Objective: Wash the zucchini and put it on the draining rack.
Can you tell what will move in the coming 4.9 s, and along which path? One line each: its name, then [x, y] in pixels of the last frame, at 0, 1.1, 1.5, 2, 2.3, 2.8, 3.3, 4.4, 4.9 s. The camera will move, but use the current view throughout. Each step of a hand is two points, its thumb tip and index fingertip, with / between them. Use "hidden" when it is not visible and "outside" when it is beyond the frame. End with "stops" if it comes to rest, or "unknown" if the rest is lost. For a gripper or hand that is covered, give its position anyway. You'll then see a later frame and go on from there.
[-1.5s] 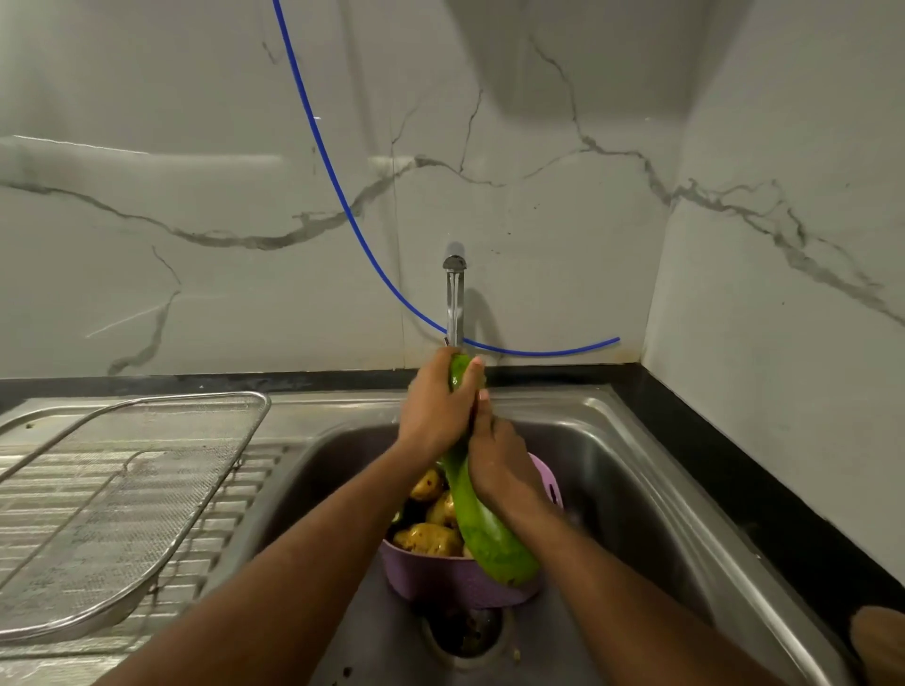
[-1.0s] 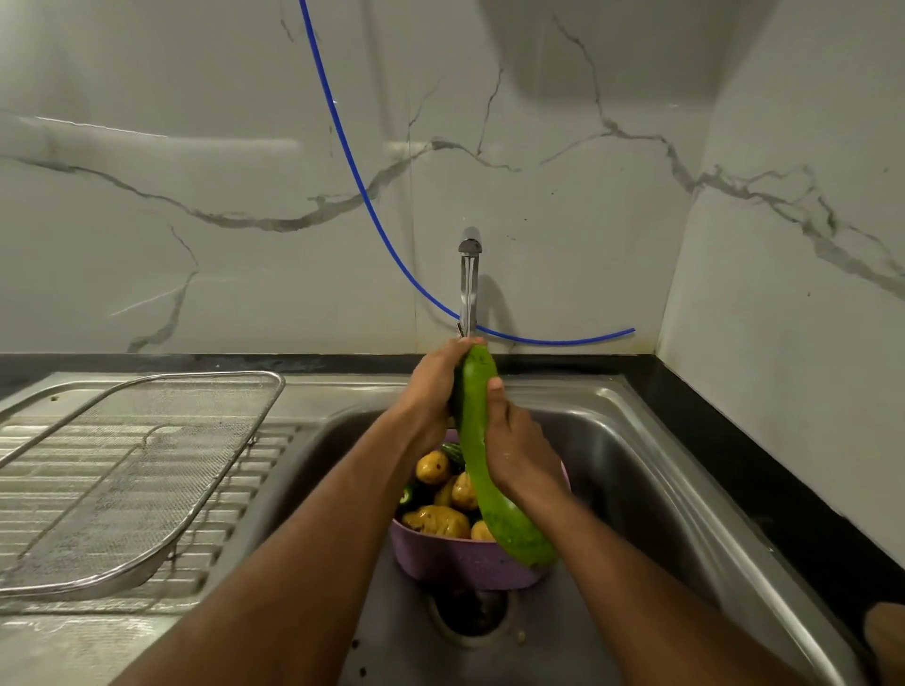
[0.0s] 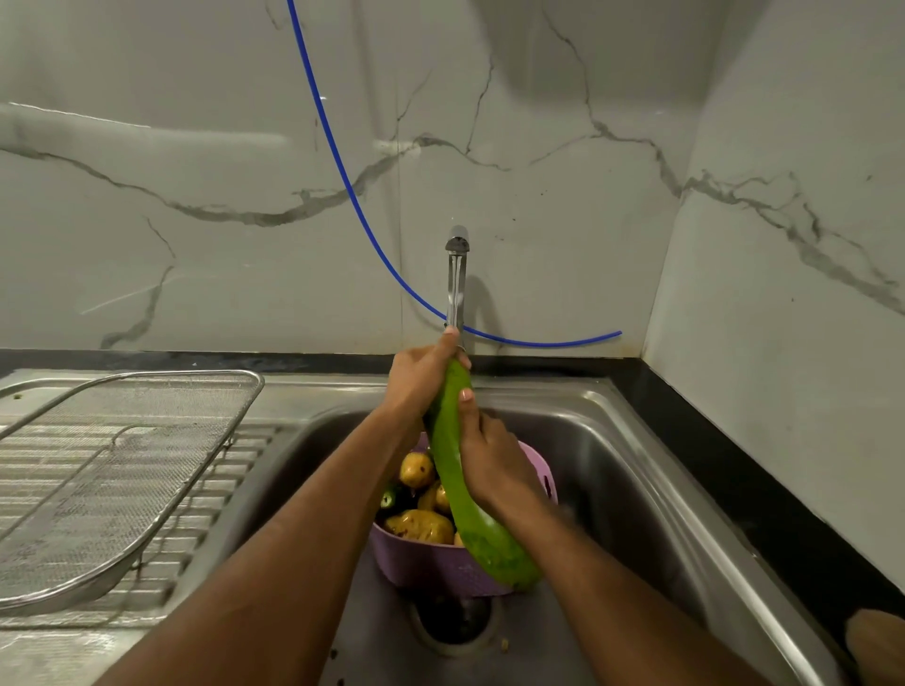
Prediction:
large light green zucchini: [455, 478] [470, 483] [467, 485] [467, 483] [464, 481] [475, 462] [472, 424] [452, 404] [458, 394]
left hand: [455, 326]/[468, 365] [465, 356]/[470, 355] [457, 360]/[456, 359] [453, 351]/[457, 354] [454, 348]/[467, 349] [495, 370]/[479, 351] [435, 377]/[484, 396] [438, 369]/[441, 382] [425, 362]/[443, 378]
right hand: [468, 385]/[451, 414] [474, 384]/[462, 423] [464, 381]/[448, 423] [470, 383]/[461, 418] [467, 374]/[447, 417] [494, 373]/[459, 411] [473, 359]/[486, 347] [467, 391]/[451, 401] [506, 395]/[485, 444]

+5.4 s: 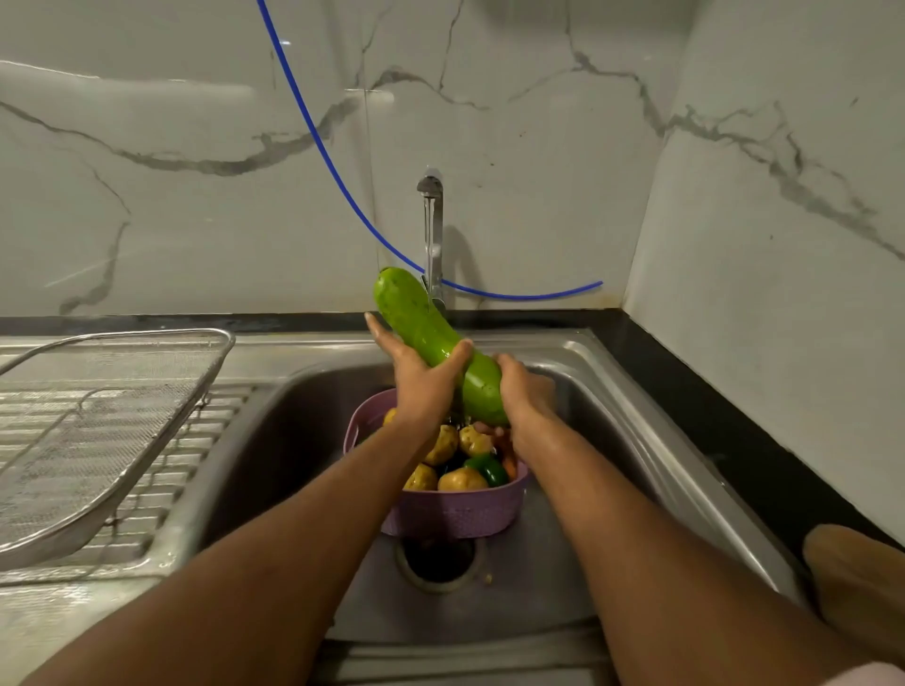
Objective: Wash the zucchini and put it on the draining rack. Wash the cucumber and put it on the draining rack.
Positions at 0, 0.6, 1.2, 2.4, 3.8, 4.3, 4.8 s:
large light green zucchini: [443, 347] [479, 372] [423, 376] [426, 376] [200, 304] outside outside
left hand: [470, 343]/[371, 309] [382, 351]/[398, 364] [339, 287]/[356, 309] [302, 349]/[331, 377] [230, 292]/[172, 306] [31, 412]/outside [61, 422]/outside
right hand: [500, 357]/[492, 389] [543, 307]/[543, 335] [496, 347]/[496, 387] [526, 315]/[510, 344] [512, 328]/[494, 351] [487, 355]/[483, 367] [478, 362]/[473, 373]

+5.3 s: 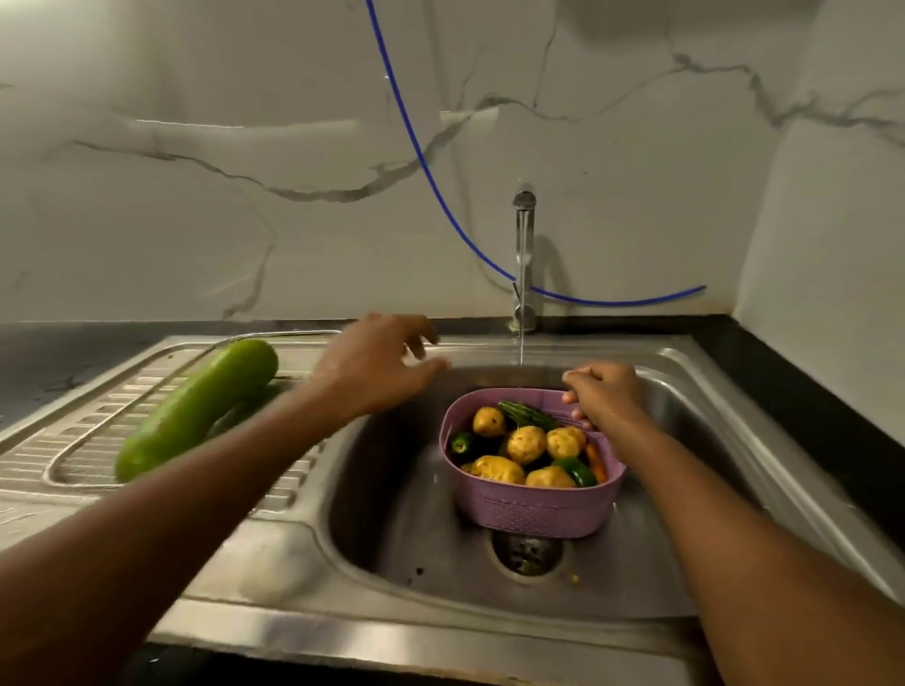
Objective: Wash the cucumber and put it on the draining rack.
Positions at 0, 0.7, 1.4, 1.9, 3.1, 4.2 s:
small dark green cucumber: [527, 414] [519, 411] [538, 383] [513, 372] [534, 393] [520, 376]
left hand: [451, 359]/[440, 342] [517, 414]/[503, 399] [512, 363]/[524, 388] [485, 358]/[510, 379] [520, 365]/[523, 347] [507, 360]/[528, 360]
right hand: [572, 377]/[564, 385] [531, 410]/[552, 419] [549, 352]/[543, 355] [521, 358]/[507, 364] [525, 351]/[528, 355] [531, 367]/[512, 371]

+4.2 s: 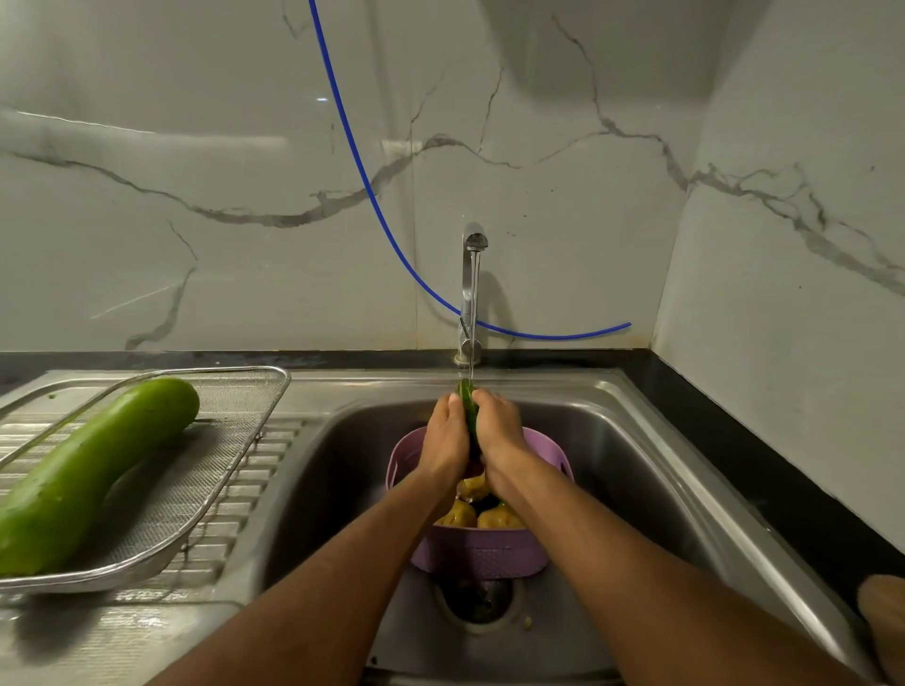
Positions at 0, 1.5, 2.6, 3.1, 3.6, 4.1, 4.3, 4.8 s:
small dark green cucumber: [470, 413] [474, 404] [479, 429] [465, 394] [469, 389] [473, 417] [474, 419] [476, 396]
left hand: [457, 397]/[477, 397] [466, 389]/[494, 396] [477, 416]/[486, 399] [469, 401]/[467, 377] [471, 397]/[472, 381] [471, 393]/[462, 415] [456, 399]/[453, 430] [476, 391]/[506, 434]
right hand: [480, 403]/[461, 408] [487, 368]/[467, 401] [476, 381]/[480, 380] [480, 371]/[461, 377] [484, 378]/[465, 380] [486, 378]/[487, 418] [481, 372]/[484, 411] [481, 382]/[474, 372]

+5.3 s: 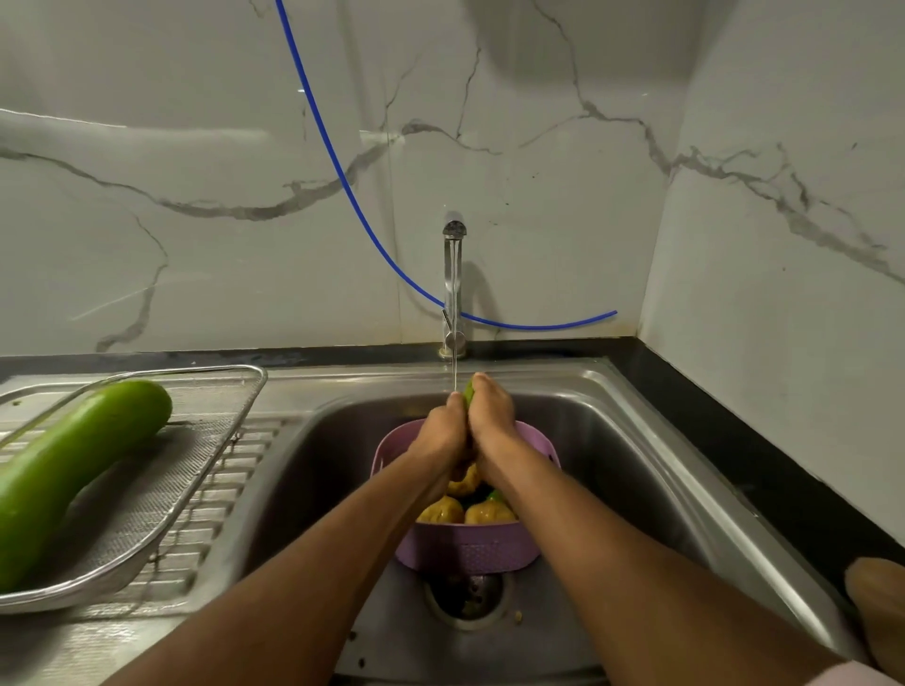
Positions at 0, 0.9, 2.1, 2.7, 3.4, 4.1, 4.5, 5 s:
small dark green cucumber: [468, 396] [452, 381] hidden [441, 391] [457, 398] [455, 389] [436, 385] [471, 387]
left hand: [451, 395]/[479, 426] [445, 371]/[459, 387] [437, 375]/[447, 391] [436, 372]/[454, 379] [444, 366]/[460, 385] [445, 356]/[461, 368] [406, 351]/[437, 364] [444, 357]/[448, 407]
right hand: [478, 378]/[468, 379] [446, 375]/[442, 378] [441, 375]/[441, 370] [441, 378]/[429, 393] [476, 384]/[463, 421] [476, 373]/[451, 404] [451, 368]/[444, 376] [502, 353]/[492, 398]

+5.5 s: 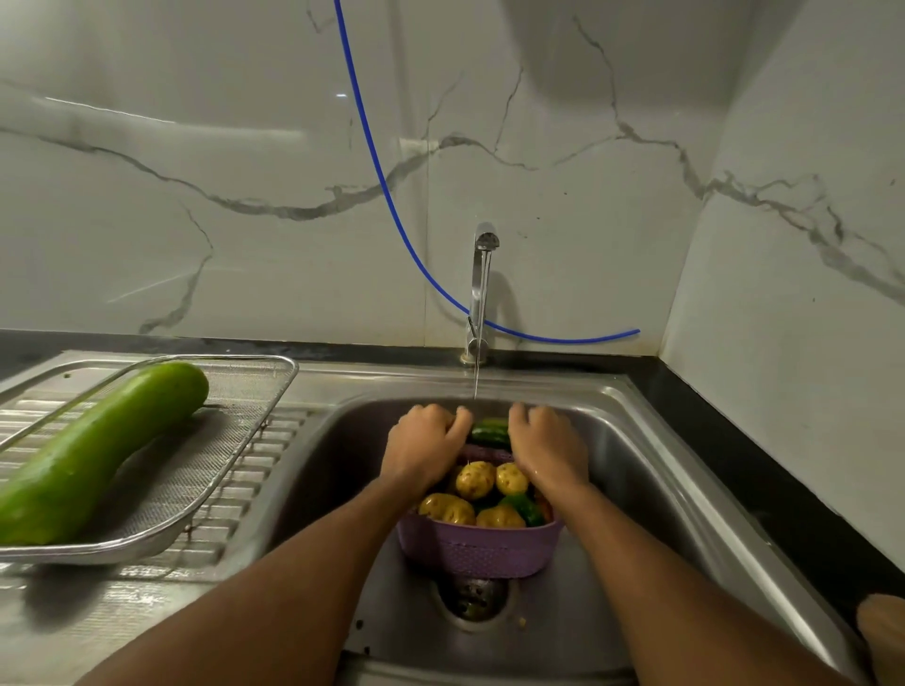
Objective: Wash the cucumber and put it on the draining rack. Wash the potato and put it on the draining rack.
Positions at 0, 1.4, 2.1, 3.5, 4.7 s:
small dark green cucumber: [489, 431] [252, 309] [126, 369] [140, 371] [140, 371]
round yellow potato: [475, 480] [475, 480] [475, 480] [483, 477] [469, 424]
left hand: [465, 403]/[454, 448] [265, 324]/[257, 305] [127, 363]/[112, 364] [486, 490]/[480, 479] [487, 450]/[484, 428]
right hand: [521, 400]/[517, 434] [502, 422]/[499, 450] [489, 439]/[490, 453] [502, 432]/[502, 445] [459, 427]/[469, 396]

